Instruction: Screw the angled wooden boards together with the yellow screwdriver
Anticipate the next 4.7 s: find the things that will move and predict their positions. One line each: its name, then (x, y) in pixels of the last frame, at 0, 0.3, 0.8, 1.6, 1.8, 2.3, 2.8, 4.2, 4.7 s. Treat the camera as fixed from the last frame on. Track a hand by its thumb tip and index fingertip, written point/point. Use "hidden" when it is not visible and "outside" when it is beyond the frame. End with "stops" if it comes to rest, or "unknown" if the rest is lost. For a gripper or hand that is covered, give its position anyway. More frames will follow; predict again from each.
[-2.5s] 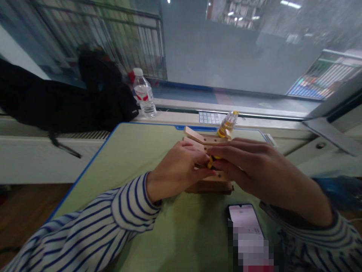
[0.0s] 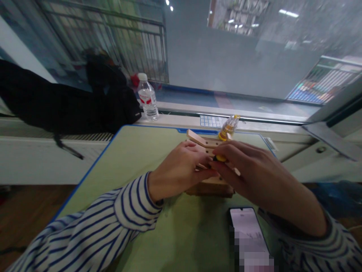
yellow and black screwdriver: (219, 159) (215, 164) (217, 162) (219, 161) (214, 166) (218, 162) (220, 160) (219, 162) (215, 165)
right hand: (218, 166)/(213, 158) (221, 172)/(206, 160) (219, 172)/(210, 163) (218, 174)/(207, 154) (221, 176)/(204, 161) (221, 170)/(210, 160) (215, 169)/(212, 163) (215, 170)/(212, 164) (222, 173)/(208, 164)

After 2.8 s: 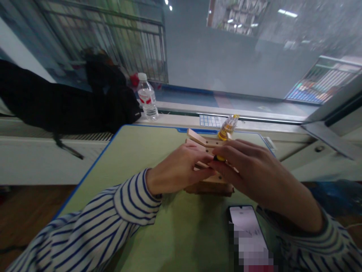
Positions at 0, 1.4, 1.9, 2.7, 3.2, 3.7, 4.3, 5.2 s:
right hand: (214, 167)/(212, 161) (214, 168)/(212, 162) (221, 171)/(207, 162) (216, 169)/(211, 161) (218, 172)/(206, 154) (219, 170)/(209, 162) (214, 166)/(210, 159) (218, 171)/(209, 164)

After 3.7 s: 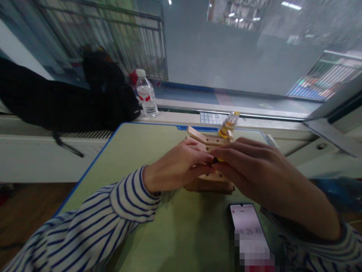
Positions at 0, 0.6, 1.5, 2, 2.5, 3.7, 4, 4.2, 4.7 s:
right hand: (220, 169)/(209, 160) (215, 164)/(211, 157) (219, 169)/(209, 162) (216, 168)/(213, 162) (217, 167)/(209, 150) (218, 171)/(206, 158) (218, 168)/(208, 160) (217, 167)/(207, 155) (221, 171)/(206, 161)

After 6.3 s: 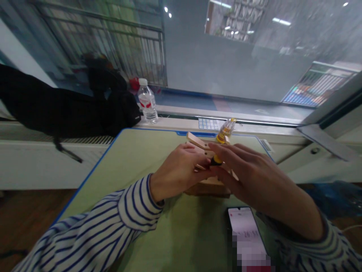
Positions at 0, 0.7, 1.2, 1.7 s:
right hand: (216, 171)/(205, 148) (219, 174)/(203, 162) (216, 170)/(206, 159) (217, 173)/(204, 161)

